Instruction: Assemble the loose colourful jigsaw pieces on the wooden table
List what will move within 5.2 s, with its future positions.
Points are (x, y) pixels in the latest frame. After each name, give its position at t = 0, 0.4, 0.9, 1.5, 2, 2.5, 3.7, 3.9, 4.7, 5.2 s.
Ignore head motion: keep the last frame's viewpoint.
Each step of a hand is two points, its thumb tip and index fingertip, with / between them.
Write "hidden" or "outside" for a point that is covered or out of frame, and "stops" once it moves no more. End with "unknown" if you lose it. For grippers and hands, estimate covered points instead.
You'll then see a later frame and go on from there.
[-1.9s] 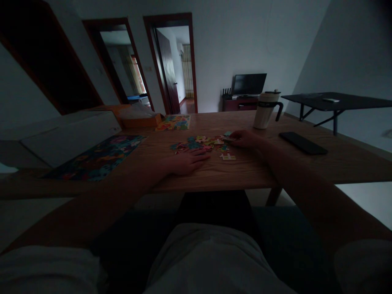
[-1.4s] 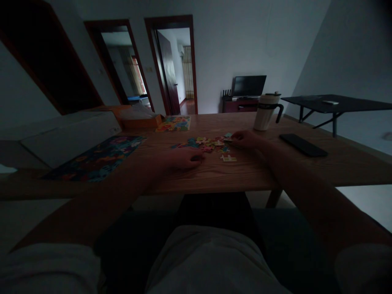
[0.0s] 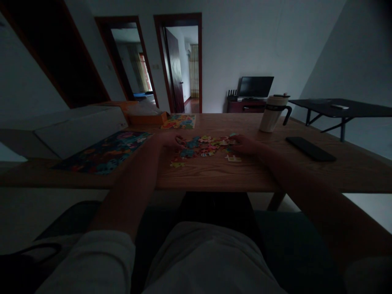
peach jigsaw piece: hidden hidden hidden hidden hidden hidden (221, 136) (224, 134) (233, 154) (230, 147)
orange patterned jigsaw piece: hidden hidden hidden hidden hidden hidden (213, 146) (213, 146) (215, 156) (226, 160)
left hand: (185, 149)/(184, 141) (187, 150)/(186, 140) (220, 159)/(222, 143) (211, 148)/(213, 147) (220, 155)/(224, 140) (215, 154)/(216, 143) (212, 153)/(214, 142) (211, 152)/(214, 142) (213, 164)/(216, 155) (224, 166)/(228, 157)
right hand: (230, 148)/(227, 140) (229, 149)/(227, 140) (234, 146)/(233, 139) (237, 141)/(235, 136) (222, 155)/(218, 147) (222, 156)/(218, 147) (223, 141)/(221, 135) (228, 135)/(225, 133) (231, 150)/(231, 151) (230, 141)/(231, 138)

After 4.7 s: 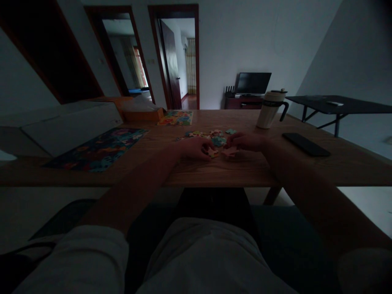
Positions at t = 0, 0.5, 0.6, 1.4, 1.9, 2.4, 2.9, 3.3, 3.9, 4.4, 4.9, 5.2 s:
peach jigsaw piece: (230, 150) (227, 143) (228, 143) (218, 149) (215, 153) (215, 152) (217, 153) (220, 156) (215, 153) (215, 152) (214, 152) (213, 155)
orange patterned jigsaw piece: (213, 153) (223, 156) (225, 157) (221, 159) (221, 159) (227, 155) (227, 154) (228, 155) stops
left hand: (210, 161)/(214, 152) (221, 162)/(225, 154) (223, 161)/(228, 152) (217, 153)/(213, 141) (212, 161)/(214, 150) (211, 161)/(213, 150) (214, 162)/(216, 150) (218, 165)/(220, 152) (214, 160)/(216, 149) (215, 160)/(213, 151) (211, 151)/(212, 148) (210, 153)/(212, 152)
right hand: (228, 146)/(228, 147) (227, 138)/(228, 134) (227, 138)/(228, 134) (219, 146)/(222, 143) (224, 167)/(219, 156) (234, 158)/(225, 153) (233, 156)/(229, 152) (231, 156)/(228, 152) (229, 160)/(221, 152) (228, 162)/(221, 154) (230, 159)/(221, 157) (229, 156)/(230, 154)

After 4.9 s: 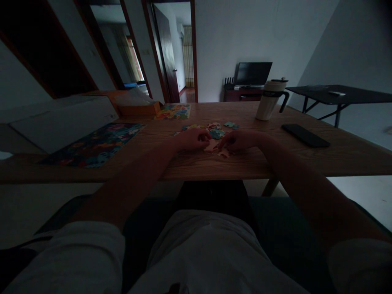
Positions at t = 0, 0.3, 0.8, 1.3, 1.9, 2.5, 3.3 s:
peach jigsaw piece: (212, 145) (211, 149) (209, 143) (208, 137) (209, 141) (211, 149) (211, 151)
left hand: (209, 145)/(210, 142) (208, 147)/(210, 146) (207, 139)/(209, 136) (205, 133)/(207, 131) (207, 137)/(209, 134) (209, 146)/(212, 144) (209, 147)/(211, 147)
right hand: (228, 152)/(219, 150) (228, 150)/(228, 148) (227, 158)/(217, 155) (225, 160)/(218, 154) (224, 163)/(220, 153) (228, 160)/(223, 152) (229, 158)/(227, 151)

